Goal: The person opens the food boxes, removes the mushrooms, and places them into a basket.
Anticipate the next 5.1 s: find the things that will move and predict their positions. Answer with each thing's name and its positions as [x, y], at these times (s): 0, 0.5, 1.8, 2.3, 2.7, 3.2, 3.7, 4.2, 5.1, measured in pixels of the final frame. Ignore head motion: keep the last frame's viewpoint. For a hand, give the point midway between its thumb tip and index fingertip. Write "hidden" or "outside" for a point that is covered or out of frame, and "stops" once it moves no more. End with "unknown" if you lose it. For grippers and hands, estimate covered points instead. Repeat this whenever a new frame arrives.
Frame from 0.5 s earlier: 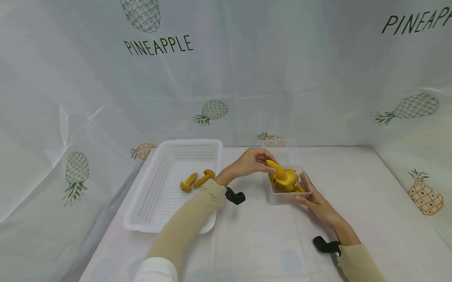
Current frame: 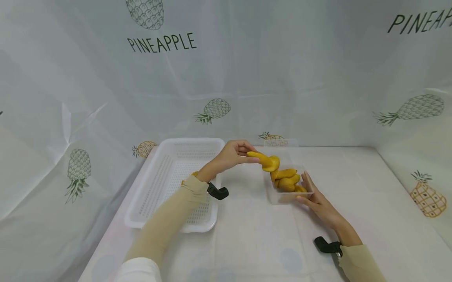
yellow mushroom: [264, 161] [219, 151] [203, 161] [202, 162] [199, 164] stops
left hand: [258, 158] [213, 147] [198, 160] [197, 160] [195, 156] [201, 148] [222, 146] [255, 150] [287, 172]

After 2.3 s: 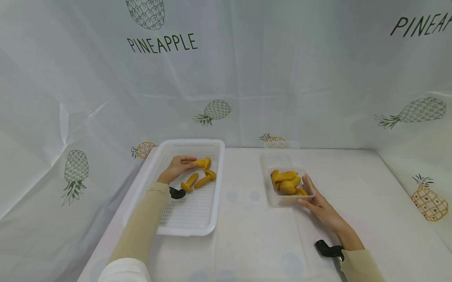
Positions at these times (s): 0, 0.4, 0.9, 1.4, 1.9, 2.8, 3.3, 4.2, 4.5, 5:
left hand: [196, 162] [194, 158] [201, 150] [222, 148] [256, 152] [288, 175] [287, 178] [293, 179] stops

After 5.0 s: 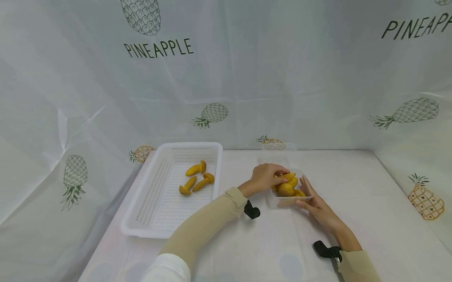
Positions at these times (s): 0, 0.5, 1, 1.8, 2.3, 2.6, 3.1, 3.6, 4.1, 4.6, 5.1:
yellow mushroom: [285, 177] [286, 173] [281, 166] [244, 155] [217, 158] [207, 164] [199, 181] [198, 192] [198, 201] [205, 204] [205, 204]
left hand: [293, 178] [292, 173] [288, 160] [250, 148] [221, 151] [209, 158] [202, 175] [202, 188] [204, 198] [202, 190] [218, 170]

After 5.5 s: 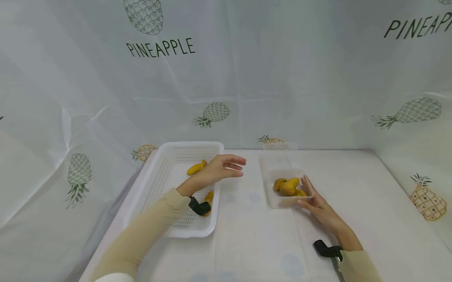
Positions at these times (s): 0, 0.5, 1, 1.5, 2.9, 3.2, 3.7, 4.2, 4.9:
yellow mushroom: [289, 186] [289, 186] [289, 186] [291, 185] [292, 186] [293, 185] [294, 181] [288, 173] [261, 162]
left hand: [245, 170] [276, 175] [293, 179] [297, 183] [299, 190] [300, 191] [299, 184] [293, 176] [262, 164]

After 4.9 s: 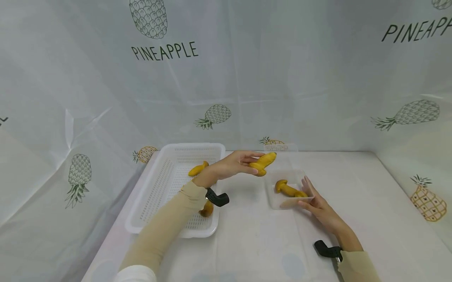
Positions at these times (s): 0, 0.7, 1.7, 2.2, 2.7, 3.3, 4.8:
yellow mushroom: [263, 163] [221, 156] [183, 165] [183, 174] stops
left hand: [264, 164] [220, 156] [182, 167] [182, 175] [181, 174] [182, 158] [275, 165]

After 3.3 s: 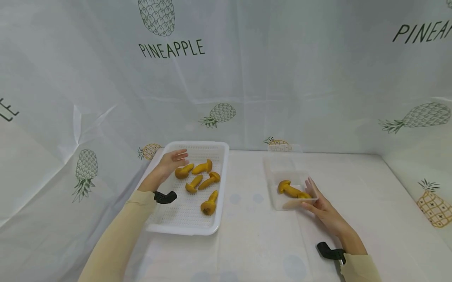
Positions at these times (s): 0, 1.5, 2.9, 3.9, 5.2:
left hand: [187, 156] [279, 165] [311, 194] [312, 199] [313, 195]

